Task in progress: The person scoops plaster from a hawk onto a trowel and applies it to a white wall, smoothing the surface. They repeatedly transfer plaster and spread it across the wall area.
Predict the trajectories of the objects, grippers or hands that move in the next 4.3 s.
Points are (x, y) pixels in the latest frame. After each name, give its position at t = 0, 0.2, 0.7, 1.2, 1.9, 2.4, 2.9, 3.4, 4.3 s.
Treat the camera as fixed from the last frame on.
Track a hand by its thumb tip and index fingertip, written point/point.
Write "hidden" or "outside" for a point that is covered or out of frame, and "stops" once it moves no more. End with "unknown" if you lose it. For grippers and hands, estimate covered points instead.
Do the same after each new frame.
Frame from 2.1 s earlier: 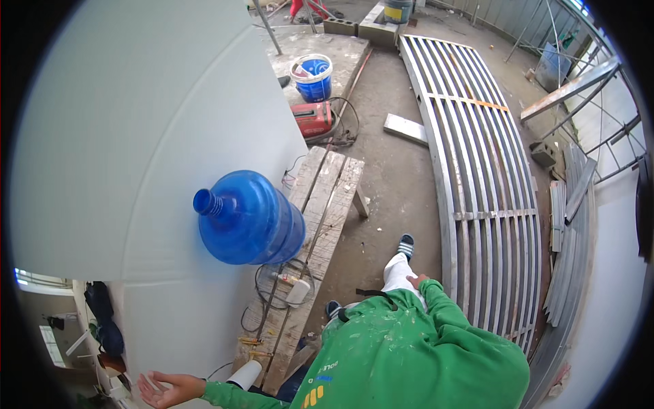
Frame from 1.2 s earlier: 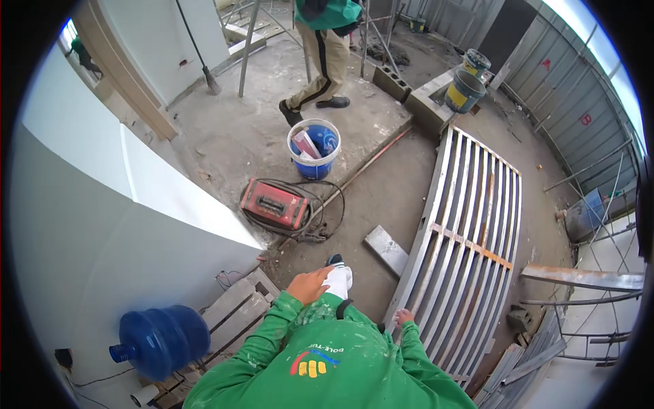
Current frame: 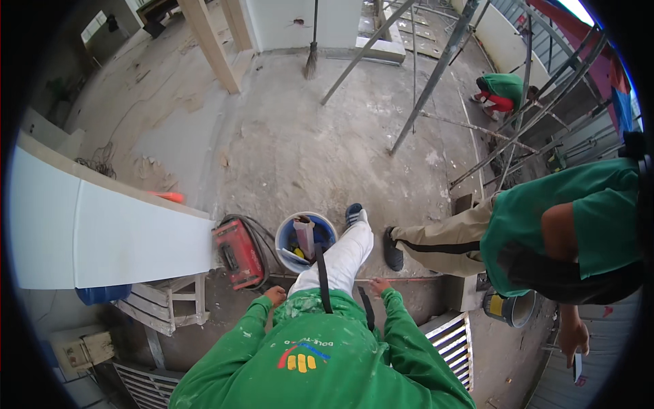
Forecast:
left hand: (286, 295)/(284, 293) (296, 261)/(294, 258) (262, 178)/(258, 179) (241, 160)/(247, 169) (143, 116)/(151, 122) (122, 93)/(127, 97) (145, 52)/(145, 57) (158, 20)/(157, 22) outside
right hand: (368, 280)/(368, 279) (374, 264)/(374, 265) (381, 137)/(381, 141) (258, 83)/(259, 87) (207, 61)/(208, 65) (187, 54)/(188, 57) (192, 20)/(194, 22) (208, 19)/(209, 21) outside

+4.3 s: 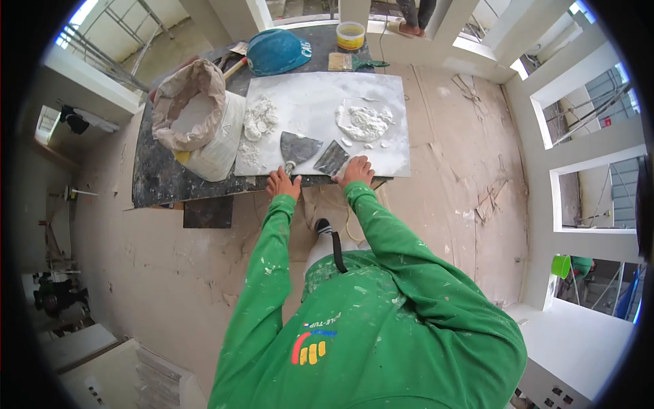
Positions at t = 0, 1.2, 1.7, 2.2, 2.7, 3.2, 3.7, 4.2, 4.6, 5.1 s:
wide putty knife with black and yellow handle: (296, 151) (291, 157) (314, 137) (364, 135) (490, 177) (557, 235) (591, 225) (613, 211) (615, 193) (620, 182)
rectangular steel scraper with wooden grip: (332, 160) (359, 142) (361, 111) (407, 132) (501, 211) (585, 256) (615, 242) (622, 218) (612, 211) (617, 210)
left hand: (298, 178)/(279, 166) (292, 192)/(288, 184) (308, 171)/(313, 157) (334, 150)/(357, 140) (455, 187)/(466, 175) (531, 221)/(553, 226) (578, 216)/(574, 224) (604, 203)/(602, 210) (609, 190)/(607, 189) (615, 181)/(613, 182)
right hand: (336, 178)/(356, 161) (370, 157)/(365, 151) (381, 132)/(375, 120) (421, 166)/(415, 144) (480, 223)/(481, 217) (569, 255)/(565, 248) (605, 255)/(605, 251) (611, 225)/(615, 223) (603, 217)/(605, 214) (613, 216)/(612, 216)

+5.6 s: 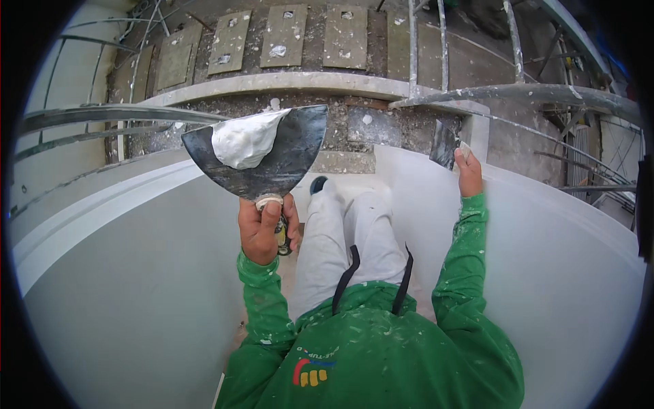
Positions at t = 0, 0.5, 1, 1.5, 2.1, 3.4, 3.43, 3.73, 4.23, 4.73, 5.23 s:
wide putty knife with black and yellow handle: (260, 158) (367, 136) (360, 72) (408, 47) (418, 54) (445, 64) (444, 63) (448, 62) (449, 69) stops
rectangular steel scraper with wooden grip: (447, 144) (445, 159) (434, 126) (413, 116) (457, 127) (527, 190) (528, 190) (530, 190) (551, 196) (566, 199) (580, 208)
left hand: (277, 206)/(278, 185) (365, 174)/(368, 157) (363, 99)/(363, 90) (393, 60)/(399, 54) (400, 58)/(406, 58) (428, 56)/(433, 61) (427, 55)/(432, 60) (429, 54)/(434, 59) (433, 60)/(439, 67) (431, 62)/(434, 66) (430, 61)/(434, 64)
right hand: (458, 155)/(454, 148) (457, 163)/(454, 156) (445, 130)/(441, 128) (415, 120)/(414, 119) (453, 128)/(451, 128) (523, 186)/(534, 200) (524, 187)/(536, 200) (527, 187)/(540, 199) (539, 193)/(557, 205) (557, 199)/(574, 210) (567, 205)/(587, 216)

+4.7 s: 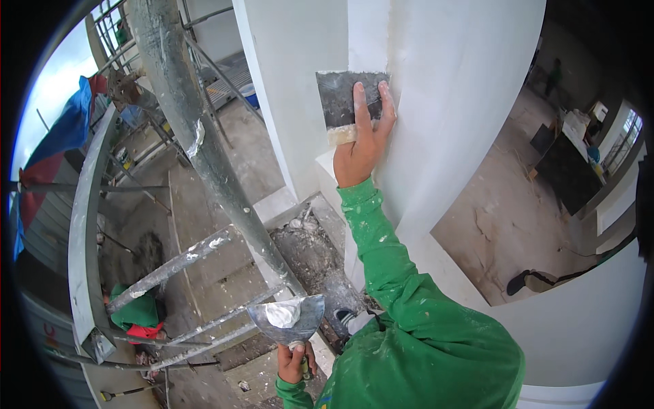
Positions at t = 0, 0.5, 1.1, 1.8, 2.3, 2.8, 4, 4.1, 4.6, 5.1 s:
wide putty knife with black and yellow handle: (288, 321) (286, 321) (286, 323) (292, 317) (290, 320) (282, 327) (292, 333) (291, 334) (302, 330) (299, 340)
rectangular steel scraper with wooden grip: (349, 103) (348, 75) (351, 57) (349, 27) outside outside (406, 60) (368, 147) (351, 118) (338, 122)
left hand: (300, 346)/(298, 337) (298, 347)/(295, 338) (299, 347)/(296, 337) (303, 342)/(302, 336) (304, 346)/(295, 332) (297, 350)/(294, 343) (305, 354)/(302, 344) (304, 356)/(301, 346) (313, 352)/(311, 342) (312, 359)/(310, 351)
right hand: (355, 116)/(359, 83) (355, 98)/(357, 58) (358, 79)/(359, 41) (365, 61)/(356, 4) (349, 23)/outside (360, 32)/outside (377, 93)/(370, 74) (368, 174)/(366, 156) (371, 92)/(365, 84) (359, 99)/(355, 93)

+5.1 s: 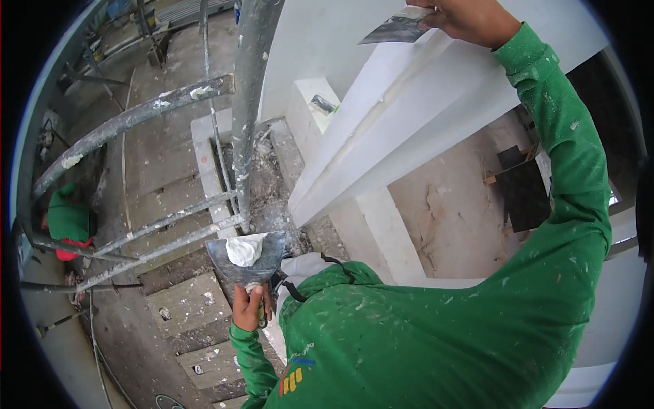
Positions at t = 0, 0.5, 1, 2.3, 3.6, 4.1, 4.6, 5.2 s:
wide putty knife with black and yellow handle: (247, 262) (248, 257) (247, 256) (235, 265) (235, 267) (235, 270) (232, 275) (276, 242)
rectangular steel scraper with wooden grip: (399, 28) (405, 38) (398, 43) (370, 68) (371, 72) (374, 74) (342, 181) (368, 248)
left hand: (259, 287)/(257, 277) (258, 283)/(256, 272) (259, 284)/(257, 270) (251, 293)/(246, 279) (249, 294)/(244, 279) (249, 295)/(243, 281) (249, 301)/(244, 291) (278, 277)/(276, 264)
right hand: (432, 20)/(431, 13) (439, 25)/(434, 17) (431, 32)/(429, 25) (404, 58)/(395, 48) (401, 65)/(385, 49) (397, 69)/(383, 52) (364, 185)/(362, 169) (367, 256)/(366, 249)

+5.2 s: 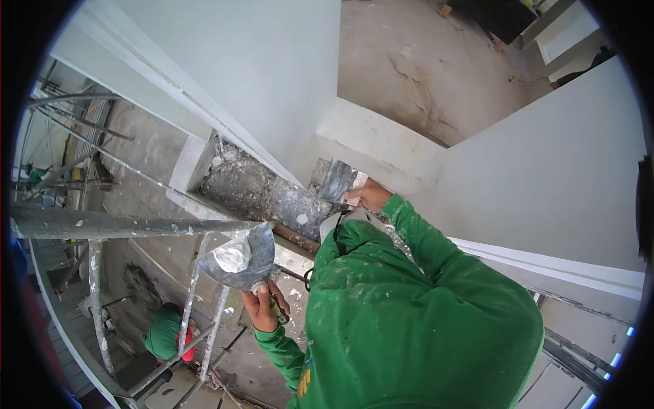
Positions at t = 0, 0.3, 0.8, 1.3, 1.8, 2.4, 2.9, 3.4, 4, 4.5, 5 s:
wide putty knife with black and yellow handle: (241, 262) (246, 265) (230, 260) (156, 185) (192, 221) (252, 281) (261, 297) (276, 304) (289, 308) (284, 308) (283, 319)
rectangular steel scraper with wooden grip: (342, 182) (342, 191) (375, 172) (384, 164) (351, 195) (340, 195) (309, 177) (312, 175) (314, 178) (299, 195) (308, 167)
left hand: (262, 286)/(257, 275) (269, 291)/(263, 281) (262, 281)/(252, 273) (178, 208)/(181, 207) (215, 244)/(210, 235) (277, 294)/(270, 288) (280, 302)/(275, 299) (289, 306)/(287, 304) (300, 307)/(294, 306) (293, 306)/(287, 306) (292, 316)/(291, 318)
right hand: (345, 191)/(342, 183) (344, 194)/(341, 187) (372, 174)/(376, 173) (381, 168)/(386, 167) (354, 193)/(359, 190) (341, 196)/(345, 192) (312, 179)/(315, 174) (313, 175)/(316, 170) (315, 180)/(314, 174) (305, 197)/(299, 196) (317, 168)/(314, 167)

